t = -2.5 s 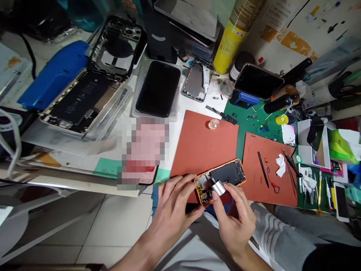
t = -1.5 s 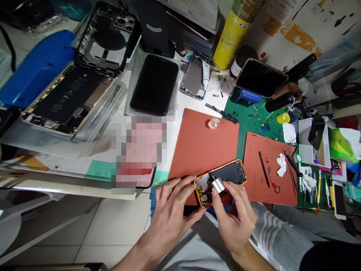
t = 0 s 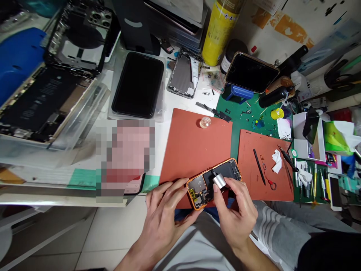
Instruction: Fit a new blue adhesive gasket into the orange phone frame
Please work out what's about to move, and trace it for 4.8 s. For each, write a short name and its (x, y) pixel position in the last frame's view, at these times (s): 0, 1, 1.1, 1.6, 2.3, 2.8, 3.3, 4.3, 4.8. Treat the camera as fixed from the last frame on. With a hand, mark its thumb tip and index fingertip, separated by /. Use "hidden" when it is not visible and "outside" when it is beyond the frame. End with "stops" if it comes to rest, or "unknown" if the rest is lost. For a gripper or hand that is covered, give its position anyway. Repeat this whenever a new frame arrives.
silver bottle cap with applicator brush: (219, 181) (217, 182) (218, 181) (223, 178) (228, 174) (231, 173) (234, 171) (239, 168) (241, 168)
left hand: (193, 202)/(189, 188) (192, 201)/(190, 188) (192, 201)/(189, 188) (192, 200)/(189, 187) (195, 198)/(188, 189) (193, 196)/(189, 188) stops
right hand: (218, 188)/(223, 181) (216, 189)/(220, 182) (217, 188)/(221, 181) (222, 186)/(226, 178) (226, 182)/(231, 175) (229, 179)/(235, 174) (232, 177)/(238, 171) (236, 174)/(242, 168) (239, 173)/(244, 168)

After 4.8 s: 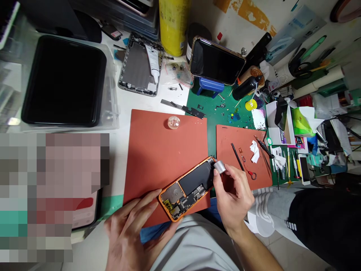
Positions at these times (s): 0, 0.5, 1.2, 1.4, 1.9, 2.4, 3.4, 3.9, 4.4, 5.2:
silver bottle cap with applicator brush: (219, 167) (229, 184) (210, 146) (198, 130) (188, 118) (181, 119) (166, 123) (170, 119) (184, 118) (190, 118)
left hand: (169, 208)/(163, 198) (171, 211)/(165, 200) (196, 205)/(180, 207) (199, 216)/(171, 208) (154, 208)/(161, 207) (156, 205)/(162, 204) (155, 206)/(161, 204) (154, 206)/(160, 204) (155, 205)/(160, 204) (156, 203)/(162, 201)
right hand: (218, 173)/(222, 167) (229, 191)/(232, 181) (207, 153)/(211, 142) (197, 139)/(199, 127) (189, 125)/(189, 116) (186, 124)/(180, 117) (170, 124)/(156, 124) (173, 121)/(166, 119) (189, 123)/(185, 118) (193, 124)/(190, 118)

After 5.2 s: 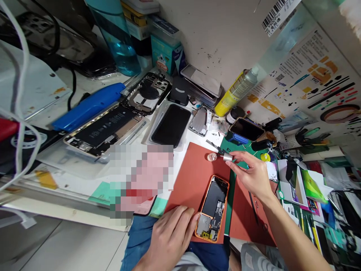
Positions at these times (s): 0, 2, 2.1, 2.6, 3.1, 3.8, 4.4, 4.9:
silver bottle cap with applicator brush: (228, 157) (223, 183) (223, 182) (225, 181) (227, 182) (231, 185) (238, 190) (232, 250)
left hand: (193, 213)/(196, 214) (194, 234)/(198, 222) (194, 235)/(200, 222) (193, 238)/(199, 222) (192, 236)/(199, 222) (192, 232)/(196, 217) (195, 239)/(200, 211) (208, 182)/(218, 167)
right hand: (230, 162)/(228, 157) (225, 189)/(224, 180) (224, 189)/(224, 179) (226, 188)/(225, 179) (228, 190)/(228, 181) (232, 192)/(233, 184) (239, 197)/(240, 188) (239, 265)/(229, 242)

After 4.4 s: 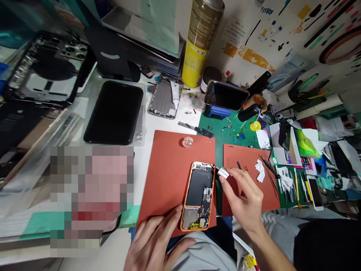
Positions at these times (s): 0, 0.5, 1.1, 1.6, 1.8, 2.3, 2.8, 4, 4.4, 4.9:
orange phone frame: (199, 196) (200, 197) (199, 202) (192, 214) (187, 211) (186, 205) (183, 207) (185, 205) (185, 205) (190, 204)
silver bottle cap with applicator brush: (223, 173) (225, 232) (245, 235) (223, 188) (214, 196) (173, 210) (172, 211) (171, 202) (173, 201) (179, 207)
left hand: (183, 234)/(178, 211) (186, 173)/(196, 153) (168, 205)/(177, 175) outside/(154, 243) (158, 266)/(157, 246) (179, 247)/(179, 227) (181, 246)/(179, 228) (180, 249)/(180, 226) (180, 248)/(179, 226) (180, 247)/(178, 229)
right hand: (225, 180)/(225, 172) (231, 247)/(222, 224) (253, 253)/(240, 225) (226, 198)/(220, 179) (212, 204)/(210, 188) (183, 212)/(165, 210) (181, 213)/(163, 211) (180, 205)/(164, 201) (181, 204)/(166, 199) (187, 212)/(173, 207)

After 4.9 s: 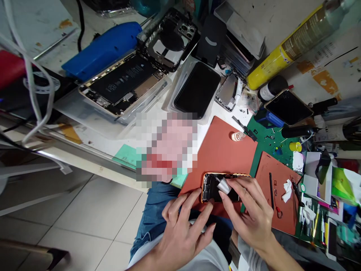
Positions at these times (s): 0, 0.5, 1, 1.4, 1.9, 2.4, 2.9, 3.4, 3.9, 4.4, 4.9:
silver bottle cap with applicator brush: (225, 186) (217, 188) (215, 188) (215, 187) (219, 186) (224, 186) (230, 186) (235, 186) (239, 186) (243, 186) (246, 186)
left hand: (211, 220)/(211, 205) (204, 222)/(209, 209) (204, 222)/(209, 209) (205, 221)/(209, 208) (205, 221)/(209, 208) (206, 220)/(210, 206) (206, 219)/(210, 204) (205, 217)/(210, 201) (203, 217)/(211, 199) (205, 214)/(214, 197) (204, 215)/(214, 196)
right hand: (226, 194)/(226, 183) (216, 196)/(220, 187) (214, 196)/(218, 185) (214, 196)/(219, 185) (219, 195)/(223, 185) (222, 193)/(229, 185) (227, 193)/(234, 186) (231, 192)/(239, 187) (235, 193)/(244, 187) (239, 193)/(249, 187) (241, 192)/(251, 187)

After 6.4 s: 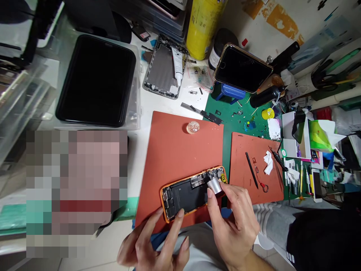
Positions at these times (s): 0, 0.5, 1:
silver bottle cap with applicator brush: (214, 186) (220, 182) (225, 181)
right hand: (212, 192)/(217, 187) (218, 188)/(223, 184) (223, 186)/(228, 183)

